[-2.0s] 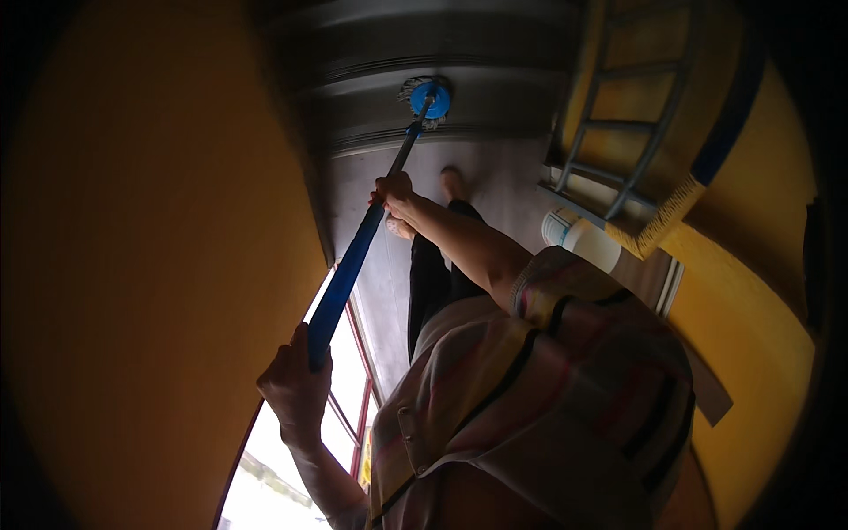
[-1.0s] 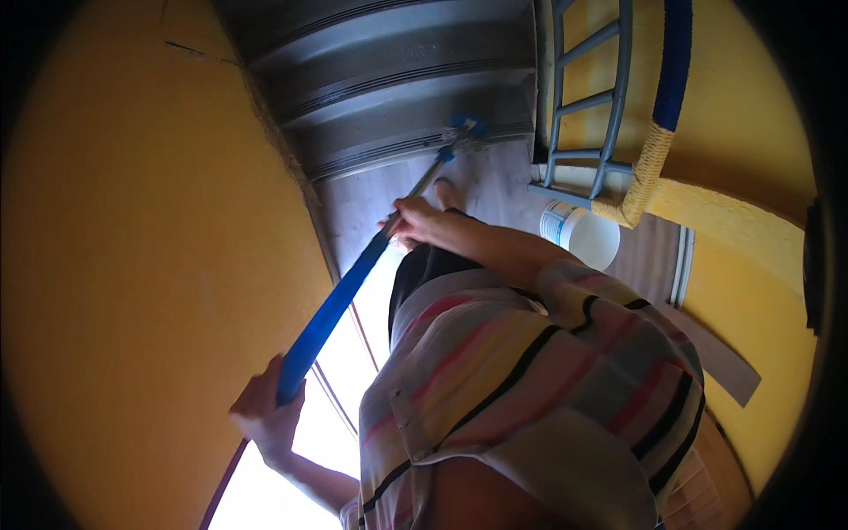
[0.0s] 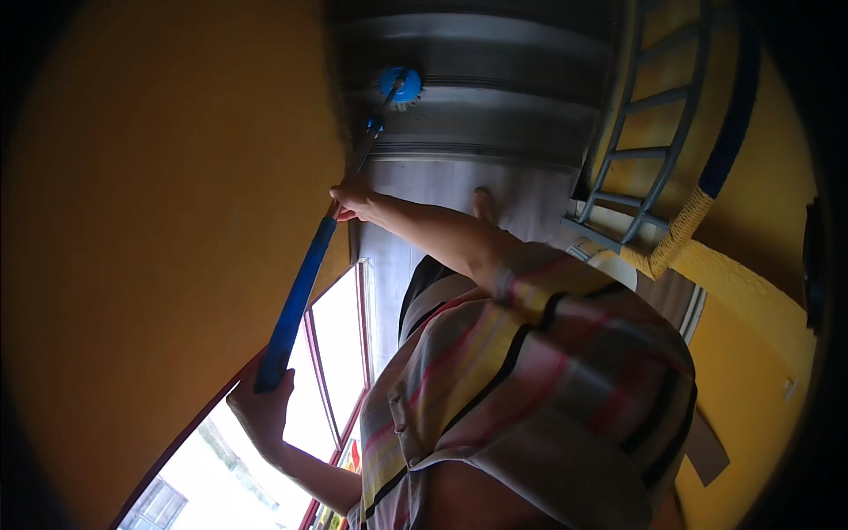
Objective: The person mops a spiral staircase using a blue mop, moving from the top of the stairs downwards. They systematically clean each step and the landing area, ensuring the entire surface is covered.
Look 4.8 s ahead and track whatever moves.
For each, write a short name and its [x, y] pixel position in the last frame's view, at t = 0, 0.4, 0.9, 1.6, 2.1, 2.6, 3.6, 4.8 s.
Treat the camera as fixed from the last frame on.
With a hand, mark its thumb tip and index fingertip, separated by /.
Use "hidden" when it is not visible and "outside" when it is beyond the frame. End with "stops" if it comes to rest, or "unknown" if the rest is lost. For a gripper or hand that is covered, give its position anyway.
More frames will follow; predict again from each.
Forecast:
blue spin mop: [327, 227] [437, 200] [456, 216] [345, 202] [401, 186] [497, 164] [384, 183] [534, 154]
left hand: [290, 370]/[268, 357] [343, 318]/[328, 295] [336, 351]/[318, 323] [334, 357]/[309, 326] [341, 338]/[337, 294] [406, 278]/[413, 230] [308, 346]/[290, 325] [427, 220]/[466, 172]
right hand: [332, 189]/[332, 196] [451, 172]/[448, 181] [470, 184]/[464, 196] [338, 171]/[341, 179] [402, 152]/[402, 160] [497, 135]/[496, 143] [386, 143]/[389, 155] [527, 129]/[526, 136]

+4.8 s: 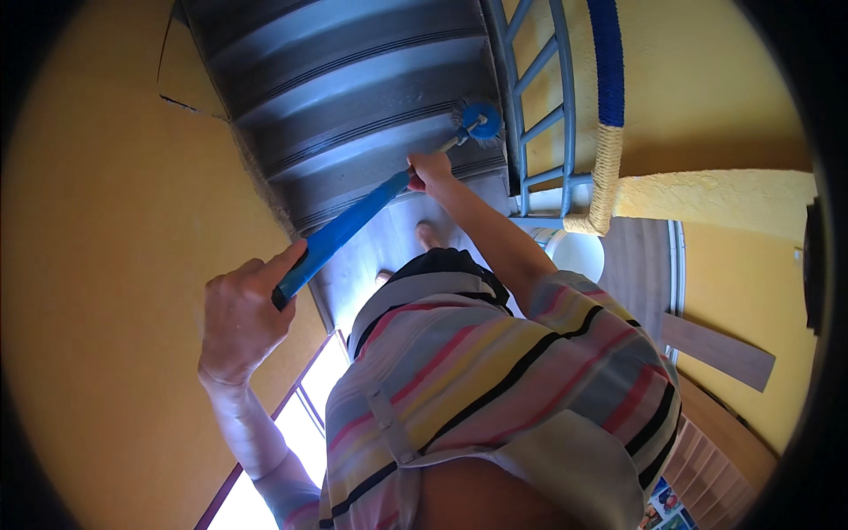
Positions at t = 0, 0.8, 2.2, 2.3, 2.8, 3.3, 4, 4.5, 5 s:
blue spin mop: [396, 184] [290, 304] [391, 249] [382, 257] [285, 321] [300, 291] [348, 275] [283, 315] [321, 295]
left hand: [286, 288]/[295, 242] [260, 437]/[240, 416] [318, 348]/[307, 317] [314, 364]/[303, 335] [267, 437]/[250, 420] [266, 386]/[251, 374] [282, 381]/[272, 364] [274, 419]/[259, 407] [271, 392]/[260, 375]
right hand: [408, 158]/[410, 165] [300, 268]/[306, 277] [410, 223]/[406, 225] [400, 231]/[398, 233] [290, 292]/[291, 299] [305, 272]/[306, 273] [360, 249]/[360, 251] [284, 304]/[286, 303] [333, 278]/[337, 281]

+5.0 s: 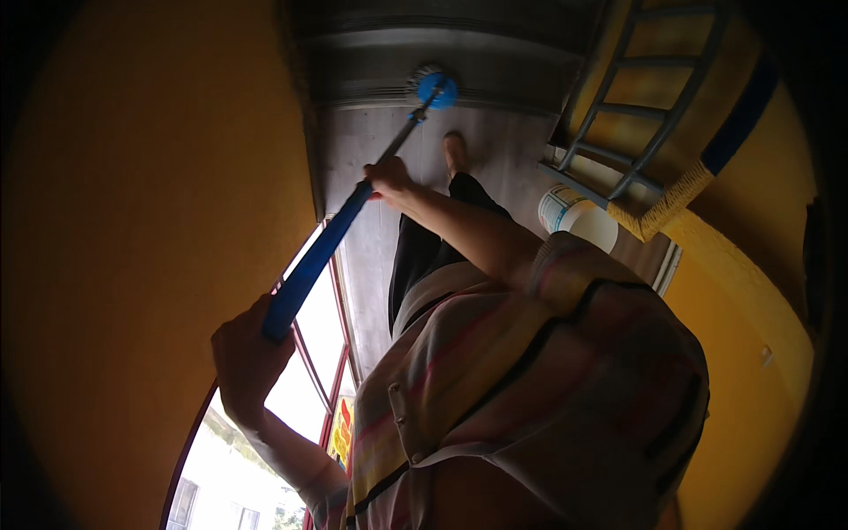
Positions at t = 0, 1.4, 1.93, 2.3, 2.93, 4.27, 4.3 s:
blue spin mop: [359, 195] [323, 163] [474, 166] [417, 191] [427, 175] [512, 133] [514, 136]
left hand: [286, 324]/[274, 301] [273, 299]/[259, 258] [378, 234]/[391, 204] [308, 338]/[304, 303] [363, 324]/[350, 277] [476, 225]/[462, 200] [478, 225]/[465, 203]
right hand: [363, 171]/[368, 175] [319, 145]/[320, 143] [467, 141]/[468, 145] [409, 166]/[412, 172] [415, 149]/[418, 162] [497, 105]/[492, 111] [498, 108]/[492, 114]

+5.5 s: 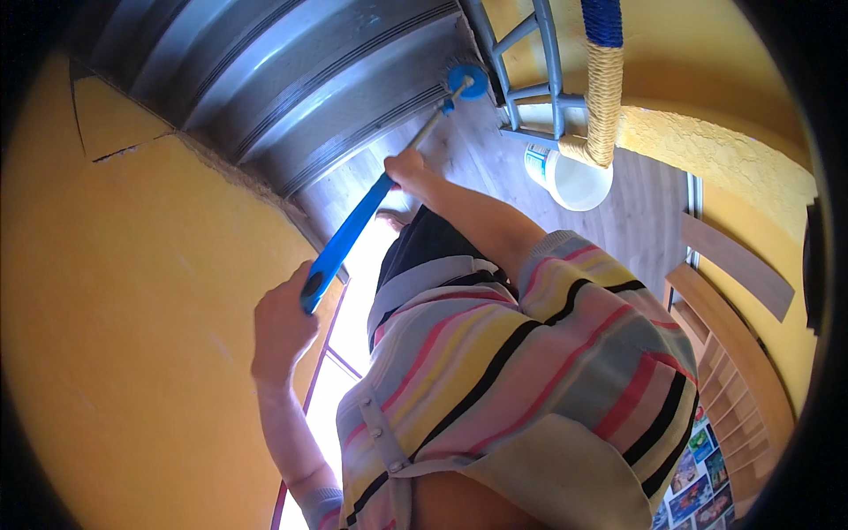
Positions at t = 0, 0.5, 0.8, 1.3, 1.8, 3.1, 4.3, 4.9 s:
blue spin mop: [383, 185] [402, 236] [415, 208] [355, 287] [331, 343] [355, 346] [333, 332] [377, 308]
left hand: [310, 302]/[309, 267] [313, 350]/[316, 318] [361, 294]/[365, 271] [336, 370]/[327, 358] [348, 409]/[334, 397] [383, 407]/[365, 400] [358, 399]/[337, 388] [386, 396]/[368, 376]
right hand: [388, 162]/[392, 165] [405, 217]/[406, 216] [423, 178]/[423, 185] [365, 243]/[366, 246] [329, 311]/[335, 311] [351, 315]/[356, 308] [329, 301]/[332, 302] [372, 268]/[373, 270]

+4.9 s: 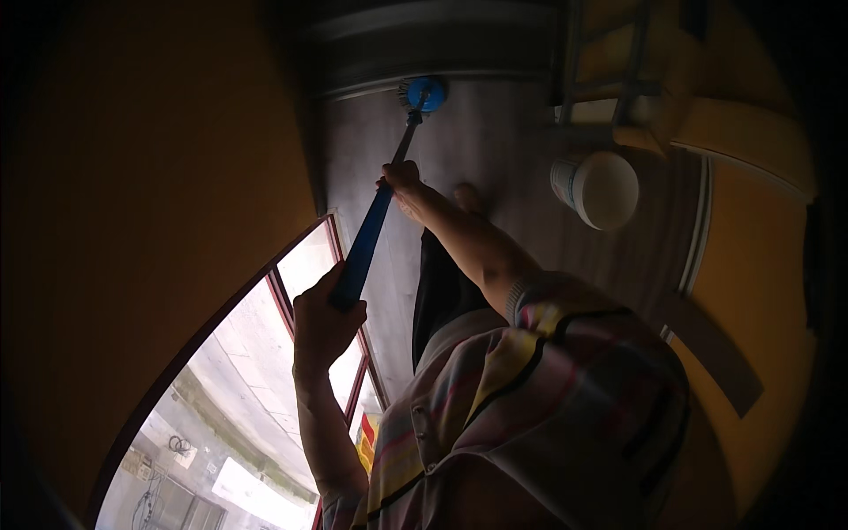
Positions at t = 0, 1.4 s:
blue spin mop: [383, 196] [501, 252]
left hand: [360, 304]/[345, 264] [406, 351]/[433, 301]
right hand: [383, 169]/[383, 173] [486, 228]/[476, 230]

